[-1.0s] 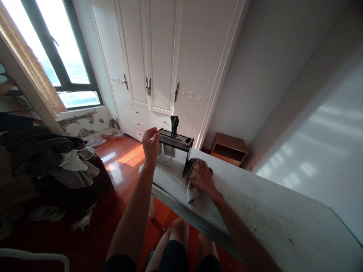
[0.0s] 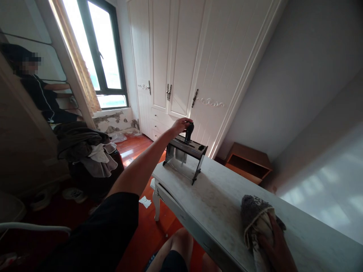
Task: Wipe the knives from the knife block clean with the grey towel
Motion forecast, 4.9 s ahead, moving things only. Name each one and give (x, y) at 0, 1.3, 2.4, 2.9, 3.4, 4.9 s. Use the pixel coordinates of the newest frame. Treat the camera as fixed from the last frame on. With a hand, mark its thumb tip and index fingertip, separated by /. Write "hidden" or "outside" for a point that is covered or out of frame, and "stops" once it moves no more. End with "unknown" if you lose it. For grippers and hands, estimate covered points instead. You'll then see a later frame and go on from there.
grey patterned towel: (259, 225) (260, 227) outside outside outside outside
black-handled steel cleaver: (183, 146) (189, 114) (289, 174) (252, 206) (252, 214) (241, 213)
left hand: (189, 125)/(192, 123) (197, 82)/(199, 78) (257, 125)/(259, 116) (222, 179)/(220, 176) (224, 187)/(220, 183) (214, 184)/(214, 183)
right hand: (260, 230)/(270, 214) (260, 233)/(270, 218) outside/(319, 254) outside/(333, 263) outside/(353, 263) (315, 265)/(350, 261)

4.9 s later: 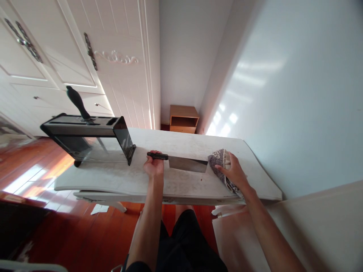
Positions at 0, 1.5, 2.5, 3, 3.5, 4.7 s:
grey patterned towel: (221, 168) (220, 167) (222, 166) (216, 165) (190, 155) (192, 161)
black-handled steel cleaver: (180, 162) (176, 165) (176, 158) (186, 150) stops
left hand: (151, 154)/(149, 153) (152, 163)/(151, 156) (165, 162)/(161, 171) (177, 164)/(176, 167) (180, 167)/(178, 169) (180, 167)/(177, 169)
right hand: (217, 165)/(228, 152) (218, 166)/(225, 155) (221, 164)/(226, 156) (214, 168)/(219, 159) (190, 164)/(187, 149) (190, 171)/(189, 154)

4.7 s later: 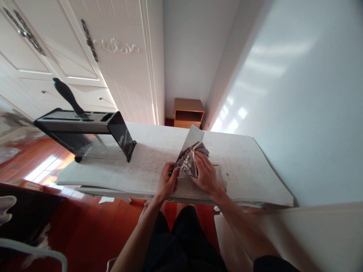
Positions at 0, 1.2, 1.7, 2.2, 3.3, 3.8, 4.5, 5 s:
grey patterned towel: (193, 161) (200, 177) (193, 176) (183, 176) (203, 145) (194, 155) (200, 158) (198, 166)
black-handled steel cleaver: (188, 147) (191, 152) (195, 155) (174, 146) (186, 157) (184, 149) (181, 152) (180, 150)
left hand: (179, 166)/(177, 168) (178, 167)/(178, 172) (180, 166)/(180, 172) (173, 166)/(170, 185) (183, 168)/(180, 184) (182, 167)/(180, 184) (179, 167)/(176, 183) (177, 168)/(174, 185)
right hand: (190, 171)/(190, 153) (207, 156)/(197, 158) unknown

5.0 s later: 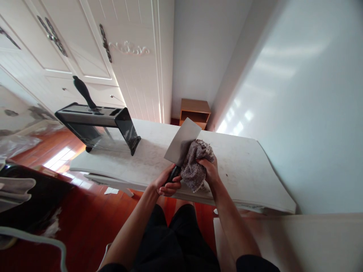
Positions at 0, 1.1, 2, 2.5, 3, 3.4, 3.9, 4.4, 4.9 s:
grey patterned towel: (196, 164) (205, 176) (234, 164) (228, 174) (220, 176) (204, 160) (208, 158) (212, 165) (214, 179)
black-handled steel cleaver: (181, 147) (192, 153) (193, 156) (189, 143) (194, 147) (195, 152) (196, 153) (196, 150) (186, 145)
left hand: (177, 164)/(172, 180) (182, 168)/(180, 185) (184, 169)/(191, 175) (182, 161)/(182, 165) (186, 166)/(183, 162) (188, 171)/(188, 164) (189, 172)/(189, 165) (187, 169)/(185, 163) (180, 161)/(179, 162)
right hand: (197, 160)/(198, 152) (211, 168)/(206, 166) (250, 162)/(247, 158) (233, 173)/(242, 166) (223, 192)/(227, 171) (202, 171)/(193, 157) (197, 164)/(190, 153) (210, 171)/(199, 159) (218, 168)/(223, 165)

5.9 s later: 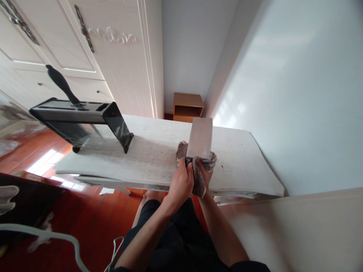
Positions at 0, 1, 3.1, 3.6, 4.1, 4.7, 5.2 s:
grey patterned towel: (199, 168) (200, 167) (215, 168) (221, 164) (217, 160) (212, 155) (217, 157)
black-handled steel cleaver: (199, 144) (196, 142) (198, 153) (194, 157) (186, 146) (181, 146) (182, 145)
left hand: (190, 164)/(189, 157) (189, 162)/(189, 159) (182, 170)/(183, 163) (176, 170)/(179, 164) (173, 163)/(172, 158) stops
right hand: (196, 160)/(200, 158) (197, 159)/(200, 157) (214, 155)/(216, 154) (223, 152)/(221, 152) unknown

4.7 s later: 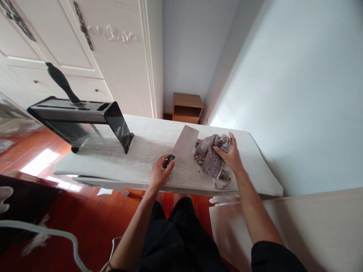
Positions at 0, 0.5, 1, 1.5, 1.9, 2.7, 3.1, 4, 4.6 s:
grey patterned towel: (213, 156) (218, 158) (225, 161) (208, 158) (198, 158) (200, 165) (205, 160) (205, 168) (201, 167)
black-handled steel cleaver: (183, 147) (184, 146) (185, 146) (185, 147) (181, 155) (183, 148) (184, 149) (186, 149) (186, 153)
right hand: (215, 147)/(228, 134) (205, 151)/(209, 134) (214, 153)/(212, 142) (213, 142)/(214, 127) (193, 152)/(187, 139) (199, 155)/(194, 142) (204, 148)/(203, 136) (205, 155)/(199, 141) (194, 151)/(183, 145)

